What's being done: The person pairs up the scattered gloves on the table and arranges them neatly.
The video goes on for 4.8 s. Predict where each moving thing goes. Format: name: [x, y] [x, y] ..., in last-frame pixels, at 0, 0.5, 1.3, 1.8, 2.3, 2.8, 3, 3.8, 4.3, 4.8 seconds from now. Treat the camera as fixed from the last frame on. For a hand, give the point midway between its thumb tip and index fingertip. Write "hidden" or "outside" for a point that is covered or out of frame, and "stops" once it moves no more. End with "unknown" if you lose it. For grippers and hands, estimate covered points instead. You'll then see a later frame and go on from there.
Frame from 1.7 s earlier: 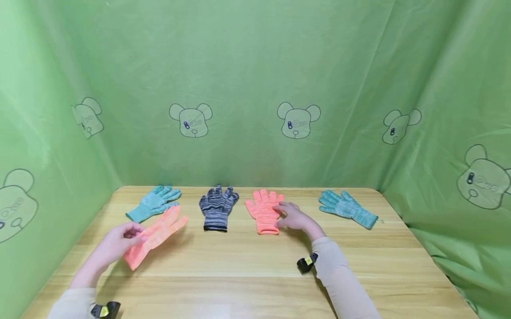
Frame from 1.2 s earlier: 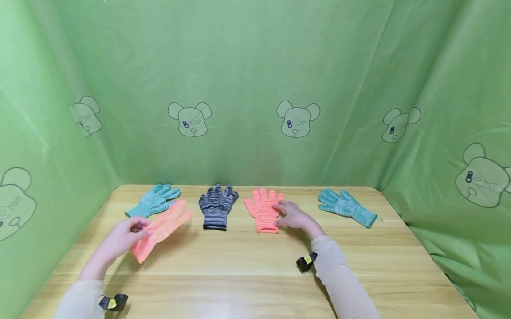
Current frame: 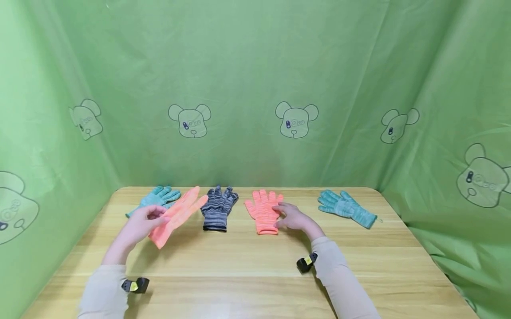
orange knit glove: [176, 217] [185, 210] [200, 201] [211, 196] [220, 194] [227, 192] [229, 191] [234, 189] stops
left hand: [183, 214] [191, 209] [206, 201] [217, 197] [226, 194] [233, 192] [234, 192] [239, 192] [242, 193] [244, 193]

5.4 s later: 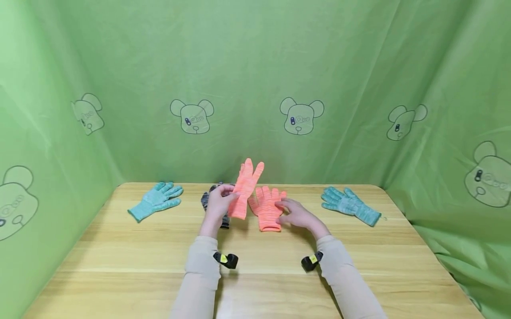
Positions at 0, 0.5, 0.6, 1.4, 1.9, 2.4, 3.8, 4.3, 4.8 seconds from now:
orange knit glove: [245, 188] [246, 188] [247, 188] [251, 191] [253, 194] [258, 198] [266, 202] stops
left hand: [251, 191] [252, 191] [252, 191] [257, 193] [259, 195] [265, 197] stops
right hand: [288, 209] [288, 201] [287, 200] [284, 196] [281, 196] [281, 195] [287, 194] stops

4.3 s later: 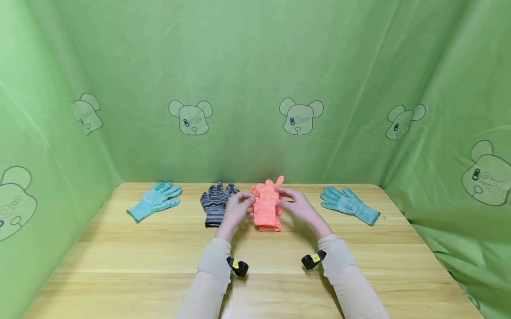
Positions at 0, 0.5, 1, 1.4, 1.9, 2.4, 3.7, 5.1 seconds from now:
left hand: [266, 197] [267, 197] [267, 200] [268, 201] [269, 202] [269, 202] [267, 205] [269, 208]
right hand: [288, 193] [289, 194] [289, 194] [289, 195] [290, 194] [291, 198] [292, 202] [291, 207]

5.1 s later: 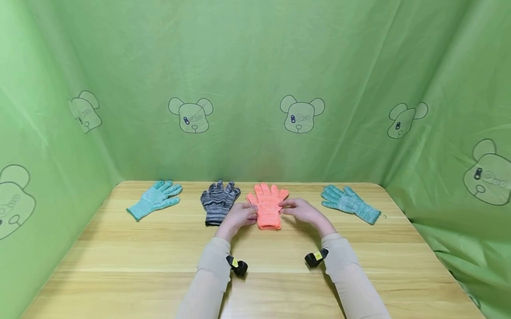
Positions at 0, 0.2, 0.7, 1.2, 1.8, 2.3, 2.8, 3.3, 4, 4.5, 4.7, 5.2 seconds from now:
left hand: [270, 207] [270, 206] [270, 206] [269, 206] [269, 205] [269, 207] [268, 207] [269, 207] [263, 199] [255, 192] [254, 191] [241, 187]
right hand: [292, 206] [292, 204] [295, 199] [294, 201] [294, 203] [292, 209] [293, 209] [294, 207] [307, 195] [318, 189] [323, 186] [332, 182]

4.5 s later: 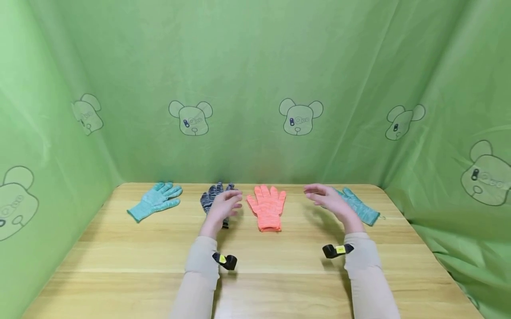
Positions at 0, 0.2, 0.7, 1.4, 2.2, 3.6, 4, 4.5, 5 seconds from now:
teal knit glove: [356, 205] [356, 205] [356, 205] [356, 205] [356, 205] [356, 205] [346, 201] stops
left hand: [255, 194] [253, 193] [241, 189] [229, 189] [194, 182] unknown
right hand: [317, 190] [322, 187] [331, 183] [340, 184] [356, 184] [366, 191] [367, 194] [367, 199] [365, 201]

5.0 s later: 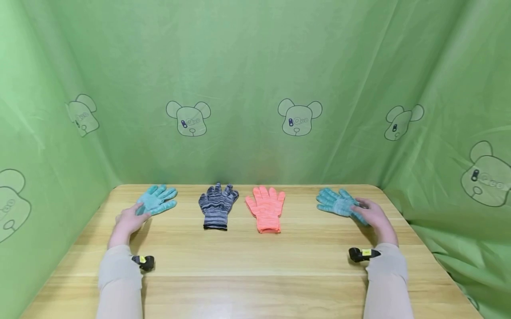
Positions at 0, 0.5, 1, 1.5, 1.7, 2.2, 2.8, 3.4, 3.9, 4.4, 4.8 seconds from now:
teal knit glove: [344, 206] [342, 208] [340, 207] [338, 206] [336, 206] [331, 205] [327, 206] [327, 206] [325, 207] [322, 208] [321, 209]
right hand: [364, 201] [363, 204] [361, 208] [359, 210] [357, 211] [351, 211] [349, 210] [349, 211] [347, 212] [345, 213] [343, 213]

